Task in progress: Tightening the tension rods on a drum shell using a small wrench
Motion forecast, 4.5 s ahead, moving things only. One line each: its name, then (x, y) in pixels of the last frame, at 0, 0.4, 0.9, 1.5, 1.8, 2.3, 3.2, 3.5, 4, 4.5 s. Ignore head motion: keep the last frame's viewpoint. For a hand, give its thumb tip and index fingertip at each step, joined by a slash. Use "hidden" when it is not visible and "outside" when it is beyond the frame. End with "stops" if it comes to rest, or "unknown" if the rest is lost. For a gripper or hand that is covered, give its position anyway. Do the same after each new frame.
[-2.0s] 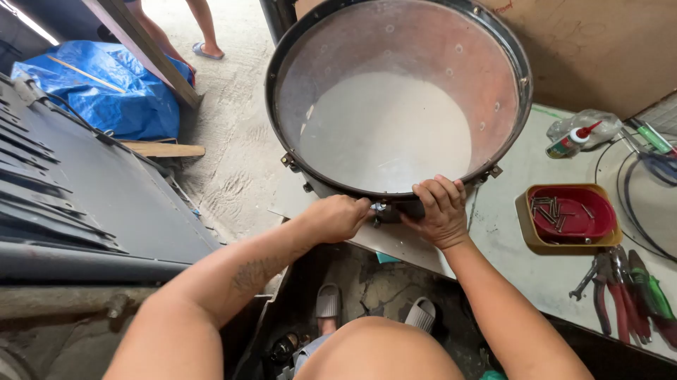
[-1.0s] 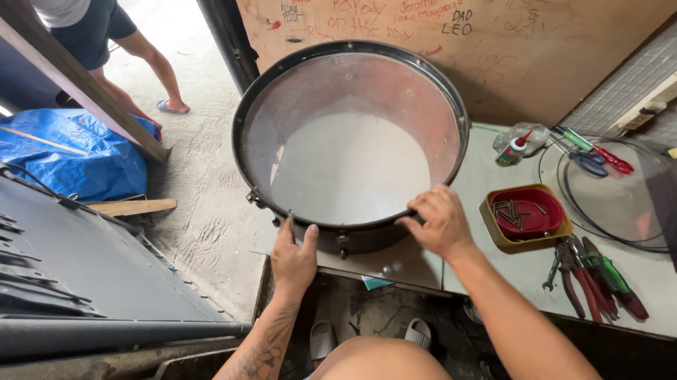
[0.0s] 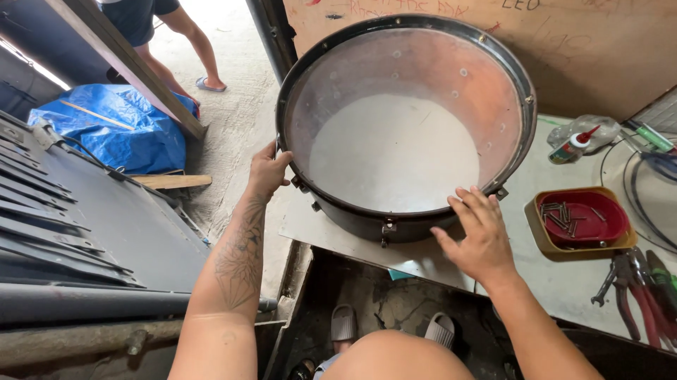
small silver wrench: (277, 154) (273, 228) (334, 272) (407, 255) (412, 254) (371, 230) (405, 256) (412, 249) (374, 234) (379, 261)
left hand: (291, 153)/(284, 137) (287, 227)/(283, 230) (338, 273)/(343, 274) (399, 244)/(404, 246) (400, 237)/(409, 241) (376, 237)/(359, 237) (397, 240)/(400, 242) (400, 233)/(406, 239) (376, 235)/(379, 239) (382, 247)/(388, 246)
right hand: (432, 230)/(450, 200) (425, 235)/(445, 201) (427, 230)/(442, 204) (427, 231)/(446, 202) (429, 230)/(446, 201) (429, 229)/(446, 201) (388, 229)/(406, 207) (394, 229)/(405, 207) (385, 227)/(406, 208) (386, 230)/(407, 208)

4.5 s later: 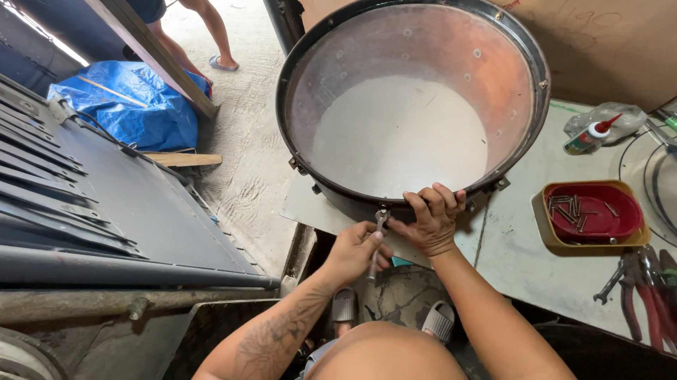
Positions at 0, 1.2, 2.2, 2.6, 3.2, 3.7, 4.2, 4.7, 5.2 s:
small silver wrench: (376, 247) (369, 212) (410, 235) (371, 214) (388, 244) (410, 235) (374, 220) (374, 241) (409, 235)
left hand: (379, 233)/(386, 232) (370, 216)/(359, 220) (402, 221)/(405, 223) (373, 219)/(370, 225) (387, 229)/(391, 229) (399, 220)/(406, 225) (373, 224)/(376, 230) (378, 231)/(382, 229) (399, 220)/(404, 224)

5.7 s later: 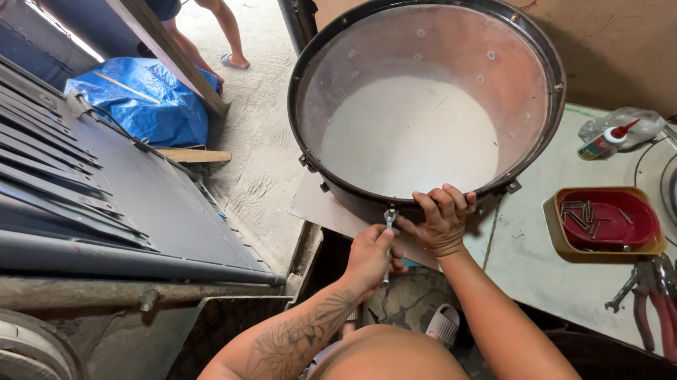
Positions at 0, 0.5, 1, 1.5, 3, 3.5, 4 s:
small silver wrench: (388, 247) (416, 242) (407, 244) (420, 236) (421, 236) (378, 214) (392, 247)
left hand: (389, 230)/(397, 234) (405, 224)/(408, 225) (398, 224)/(398, 224) (405, 217)/(413, 222) (407, 220)/(413, 223) (381, 218)/(367, 224) (392, 231)/(396, 230)
right hand: (395, 215)/(417, 195) (402, 220)/(416, 194) (398, 219)/(415, 194) (416, 227)/(415, 194) (409, 218)/(416, 196) (395, 216)/(416, 196) (396, 216)/(417, 196)

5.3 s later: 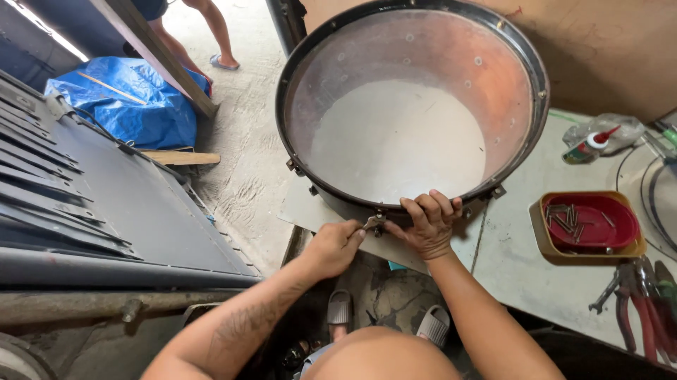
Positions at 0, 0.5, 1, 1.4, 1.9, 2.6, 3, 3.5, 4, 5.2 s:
small silver wrench: (363, 227) (397, 249) (407, 241) (369, 223) (370, 249) (405, 242) (397, 247) (366, 219) (309, 242) (287, 182)
left hand: (364, 233)/(363, 233) (387, 230)/(393, 232) (394, 224)/(400, 227) (371, 227)/(367, 233) (374, 238)/(378, 237) (391, 225)/(400, 227) (389, 224)/(398, 230) (368, 222)/(352, 226) (318, 242)/(317, 242) (307, 179)/(288, 166)
right hand: (384, 220)/(405, 200) (387, 221)/(403, 200) (400, 215)/(402, 199) (383, 220)/(405, 200) (382, 222)/(405, 201) (399, 223)/(403, 200) (388, 219)/(402, 199) (383, 222)/(406, 202) (389, 232)/(407, 209) (392, 258)/(408, 220)

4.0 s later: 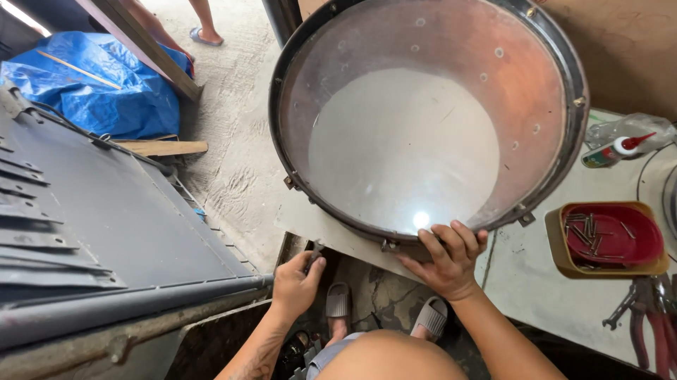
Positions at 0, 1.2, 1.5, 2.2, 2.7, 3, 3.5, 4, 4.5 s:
black-rimmed drum with clear head: (426, 109) (422, 118) (416, 105) (411, 111) (396, 106) (388, 118) (388, 125) (395, 120) (403, 109)
small silver wrench: (311, 260) (285, 201) (290, 196) (299, 191) (292, 199) (288, 204) (289, 197) (291, 199) (282, 198)
left hand: (320, 260)/(319, 258) (308, 197)/(286, 181) (316, 191)/(287, 178) (328, 189)/(294, 174) (320, 194)/(294, 182) (317, 203)/(291, 190) (315, 198)/(291, 186) (318, 199)/(295, 186) (311, 197)/(287, 184)
right hand: (400, 254)/(421, 231) (404, 285)/(422, 244) (409, 238)/(420, 211) (412, 114)/(418, 103) (502, 235)/(501, 231) (479, 246)/(472, 245) (482, 270)/(494, 291) (482, 253)/(476, 246) (546, 243)/(559, 229)

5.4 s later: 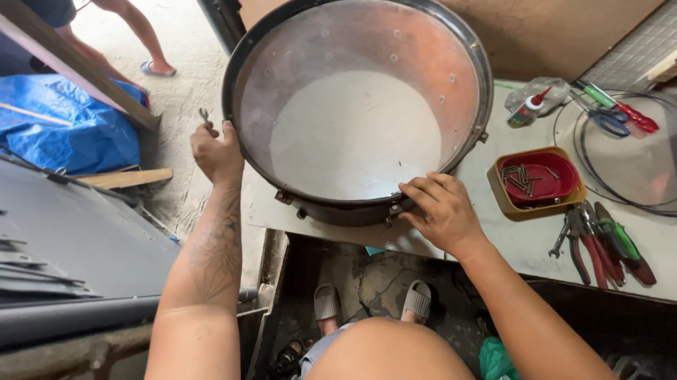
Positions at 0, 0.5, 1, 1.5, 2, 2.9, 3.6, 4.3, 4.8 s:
small silver wrench: (207, 123) (250, 168) (291, 206) (362, 249) (394, 233) (350, 213) (392, 230) (398, 222) (349, 210)
left hand: (226, 124)/(210, 125) (274, 168)/(251, 157) (301, 202)/(305, 197) (365, 233)/(370, 230) (377, 218)/(385, 217) (353, 222)/(345, 217) (377, 217)/(385, 218) (381, 211)/(392, 211) (349, 214)/(340, 220)
right hand: (399, 214)/(400, 186) (391, 207)/(394, 182) (385, 203)/(394, 173) (368, 209)/(389, 190) (383, 208)/(382, 184) (367, 212)/(384, 188) (372, 213)/(383, 186) (381, 203)/(387, 181) (365, 210)/(385, 186)

